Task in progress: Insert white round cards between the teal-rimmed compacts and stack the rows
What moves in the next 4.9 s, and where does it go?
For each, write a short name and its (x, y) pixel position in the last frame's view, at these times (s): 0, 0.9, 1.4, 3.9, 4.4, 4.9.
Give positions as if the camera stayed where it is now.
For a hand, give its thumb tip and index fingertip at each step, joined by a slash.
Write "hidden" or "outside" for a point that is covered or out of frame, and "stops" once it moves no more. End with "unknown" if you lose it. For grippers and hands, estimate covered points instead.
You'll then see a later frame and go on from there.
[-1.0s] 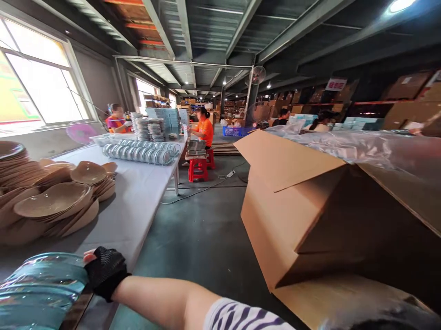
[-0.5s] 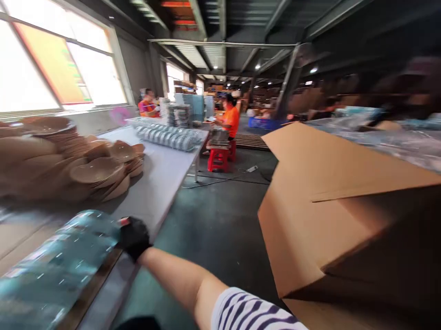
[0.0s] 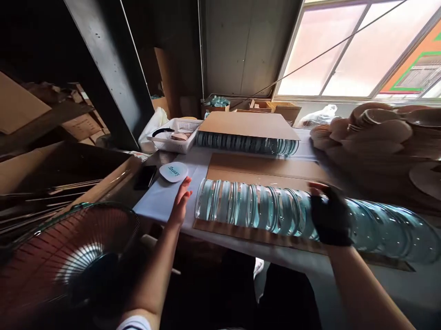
row of teal-rimmed compacts: (310, 215) (295, 213) (294, 214) (300, 213) (286, 212) (292, 216)
left hand: (187, 192)/(189, 180) (204, 192)/(205, 183) (203, 190)/(205, 184) (233, 197)/(236, 183) unknown
right hand: (310, 184)/(300, 183) (212, 182)/(209, 181) (205, 201)/(203, 199) (246, 192)/(246, 190) (239, 189)/(234, 192) (247, 233)/(247, 237)

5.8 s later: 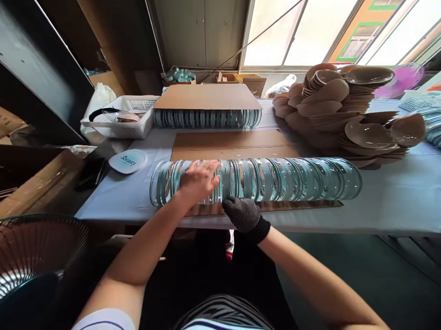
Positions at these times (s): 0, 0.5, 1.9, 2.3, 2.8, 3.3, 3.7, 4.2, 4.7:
row of teal-rimmed compacts: (256, 180) (253, 180) (247, 181) (246, 181) (240, 181) (216, 185) (218, 183) (219, 185) (215, 186)
left hand: (217, 175)/(220, 164) (243, 178)/(240, 161) (262, 185)/(259, 164) (259, 185)/(258, 164) (175, 192)/(162, 174) unknown
right hand: (226, 201)/(223, 204) (248, 158)/(242, 153) (259, 163)/(250, 160) (266, 176)/(262, 177) (354, 180)/(359, 173) (342, 180)/(325, 176) (253, 163)/(245, 159) (259, 174)/(253, 173) (276, 186)/(271, 183)

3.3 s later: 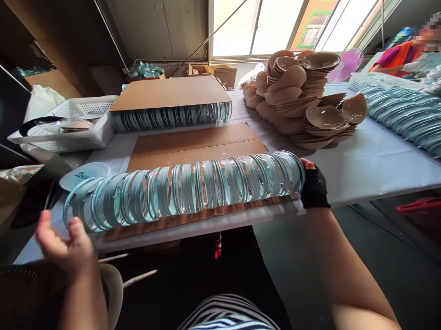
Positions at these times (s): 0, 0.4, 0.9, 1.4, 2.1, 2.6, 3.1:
row of teal-rimmed compacts: (193, 188) (190, 188) (189, 190) (183, 192) (183, 189) (182, 193) (179, 190)
right hand: (305, 165)/(292, 162) (224, 159)/(217, 157) (230, 171)/(225, 171) (249, 180)/(244, 177) (250, 162)/(246, 166) (266, 191)/(260, 187) (260, 157)/(250, 157)

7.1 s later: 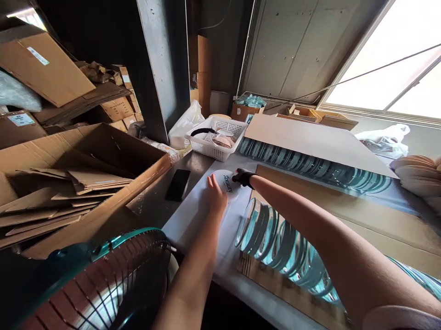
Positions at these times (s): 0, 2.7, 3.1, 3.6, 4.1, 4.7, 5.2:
stack of white round cards: (226, 183) outside outside outside outside outside outside
right hand: (229, 166)/(231, 166) outside outside unknown

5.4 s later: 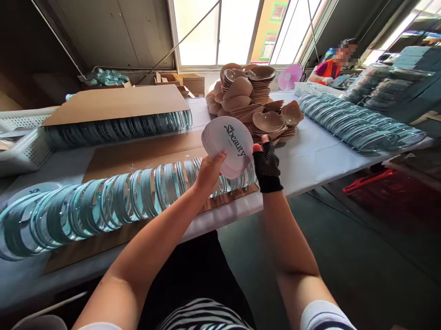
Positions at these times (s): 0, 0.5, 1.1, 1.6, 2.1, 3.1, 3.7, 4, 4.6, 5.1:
stack of white round cards: (227, 146) (215, 137) (215, 140) (216, 140) (216, 140) (190, 142) (189, 141) (190, 143) (190, 142) (173, 136)
white round card: hidden (275, 163) (252, 190) (235, 177) (232, 179) hidden hidden hidden hidden hidden
white round card: hidden hidden hidden hidden hidden (226, 202) (218, 177) (218, 177) hidden hidden
left hand: (227, 152)/(228, 151) (213, 142)/(211, 136) (211, 142)/(210, 135) (213, 142)/(212, 136) (213, 142)/(211, 137) (186, 146)/(183, 141) (187, 147)/(184, 142) (188, 147)/(184, 141) (189, 148)/(187, 145) (173, 147)/(173, 141)
right hand: (252, 149)/(259, 136) (278, 171)/(284, 171) (261, 188)/(263, 187) (240, 175)/(242, 177) (237, 171)/(234, 177) (237, 201)/(239, 193) (222, 182)/(229, 176) (223, 180)/(224, 182) (224, 154)/(225, 150) (223, 169)/(224, 159)

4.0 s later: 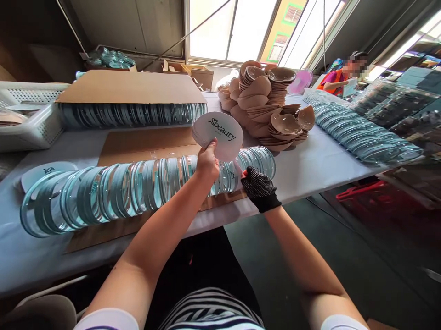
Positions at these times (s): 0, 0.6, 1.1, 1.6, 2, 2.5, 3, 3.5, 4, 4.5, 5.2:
row of teal-rimmed compacts: (152, 185) (152, 185) (152, 185) (152, 185) (152, 185) (152, 185) (152, 185) (152, 185) (177, 179) (162, 183) (162, 183)
stack of white round cards: (218, 136) (220, 134) (211, 127) (213, 146) (205, 129) (203, 135) (202, 133) (199, 132) outside (77, 164) (133, 136)
white round card: hidden hidden hidden (218, 148) (249, 199) (224, 181) (213, 180) (218, 174) hidden hidden hidden
left hand: (215, 139)/(211, 134) (218, 141)/(216, 138) (210, 137)/(208, 132) (214, 154)/(215, 152) (200, 129)/(197, 125) (200, 134)/(196, 129) (199, 135)/(196, 131) (199, 135)/(195, 131) outside (76, 183)/(60, 168) (136, 142)/(132, 134)
right hand: (245, 176)/(244, 178) (254, 150)/(251, 147) (260, 164)/(257, 155) (224, 167)/(230, 150) (261, 205)/(263, 198) (230, 182)/(232, 181) (217, 185)/(212, 185) (229, 172)/(232, 179) unknown

